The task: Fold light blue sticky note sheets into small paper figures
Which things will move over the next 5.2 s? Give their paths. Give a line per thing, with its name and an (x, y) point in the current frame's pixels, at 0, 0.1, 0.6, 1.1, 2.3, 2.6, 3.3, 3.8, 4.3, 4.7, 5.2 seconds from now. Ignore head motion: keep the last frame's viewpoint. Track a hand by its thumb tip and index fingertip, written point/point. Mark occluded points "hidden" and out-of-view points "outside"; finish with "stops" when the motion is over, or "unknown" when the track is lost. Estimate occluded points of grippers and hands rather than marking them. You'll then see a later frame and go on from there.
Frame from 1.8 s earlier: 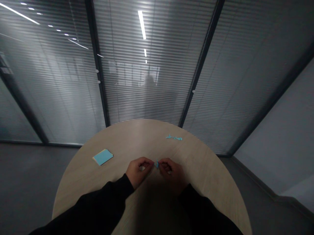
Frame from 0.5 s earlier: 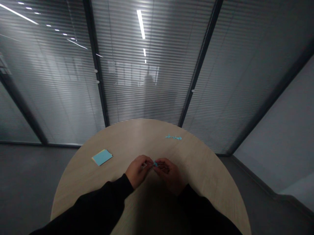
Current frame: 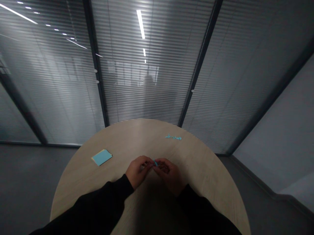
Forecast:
left hand: (152, 164)/(154, 164) (151, 163)/(154, 164) (152, 165)/(154, 163) (151, 163)/(154, 164) (152, 164)/(151, 162) (151, 163)/(151, 162) (151, 161)/(151, 161) (152, 161)/(151, 159) stops

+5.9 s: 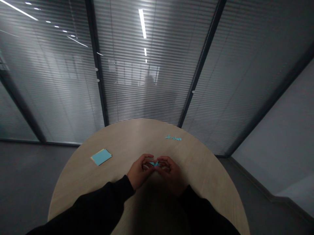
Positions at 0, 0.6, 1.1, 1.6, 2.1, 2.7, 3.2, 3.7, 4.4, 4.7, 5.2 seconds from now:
small folded light blue paper figure: (155, 164) (164, 152) (169, 144) (169, 141) stops
light blue sticky note sheet: (102, 157) (102, 157) (102, 157) (102, 157) (102, 157) (102, 157) (102, 157) (116, 156) (139, 154) (149, 153) (155, 160)
left hand: (156, 167)/(153, 158) (148, 160)/(147, 154) (148, 161)/(149, 157) (149, 163)/(151, 159) (151, 164)/(152, 160) (132, 156)/(137, 151) unknown
right hand: (156, 167)/(157, 160) (165, 153)/(167, 150) (169, 144)/(171, 142) (171, 142)/(171, 139) (172, 143)/(171, 138) (175, 142)/(175, 138) (167, 153)/(162, 150) (163, 160)/(159, 160) (162, 161)/(159, 160) (159, 162)/(158, 151) (157, 167)/(153, 161)

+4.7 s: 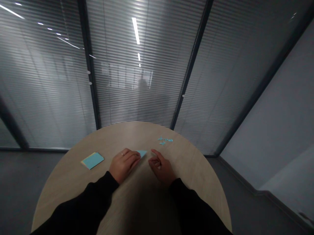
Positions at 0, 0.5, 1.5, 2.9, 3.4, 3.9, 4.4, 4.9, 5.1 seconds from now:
light blue sticky note sheet: (141, 154) (147, 160) (144, 163) stops
left hand: (139, 159)/(141, 158) (142, 167)/(143, 159) (142, 167)/(139, 167) (143, 168)/(140, 161) (143, 167)/(140, 164) (142, 165)/(140, 162) (140, 162)/(139, 160) stops
right hand: (151, 163)/(151, 152) (149, 168)/(146, 162) (145, 168)/(145, 169) (146, 166)/(149, 164) (146, 165)/(149, 157) (146, 164)/(146, 165) stops

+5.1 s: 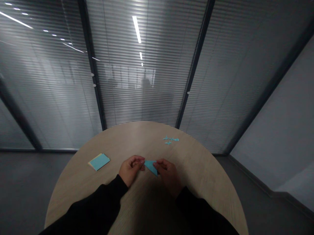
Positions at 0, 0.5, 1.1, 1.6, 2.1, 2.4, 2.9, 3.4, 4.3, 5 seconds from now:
light blue sticky note sheet: (151, 166) (150, 167) (148, 167) (150, 162) (151, 161) (149, 163) (148, 169) (146, 169) (145, 170) (150, 163)
left hand: (145, 161)/(144, 161) (147, 162)/(148, 162) (151, 167)/(152, 170) (155, 171)/(153, 177) (153, 167)/(151, 174) (150, 165)/(149, 173) (147, 162)/(144, 171) (146, 161)/(146, 169) (144, 159)/(145, 166) (150, 164)/(150, 161)
right hand: (153, 163)/(154, 166) (153, 164)/(153, 167) (152, 164)/(153, 169) (155, 161)/(154, 166) (156, 161)/(156, 167) (154, 163)/(154, 167) (150, 168)/(153, 172) (149, 168)/(150, 173) (149, 169)/(152, 174) (147, 170)/(153, 175)

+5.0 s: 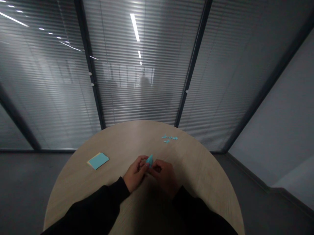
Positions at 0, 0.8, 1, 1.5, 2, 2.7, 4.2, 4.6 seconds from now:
light blue sticky note sheet: (149, 161) (150, 163) (150, 161) (149, 162) (150, 166) (151, 168) (150, 166) (149, 166)
left hand: (148, 162)/(149, 159) (145, 161)/(146, 161) (148, 169)/(147, 164) (147, 165)/(144, 159) (150, 168)/(150, 161) (150, 167)/(151, 162) (148, 163)/(147, 160) (148, 163)/(147, 165)
right hand: (146, 168)/(152, 173) (155, 166)/(153, 163) (153, 168)/(155, 168) (152, 165)/(155, 163) (152, 164)/(153, 164) stops

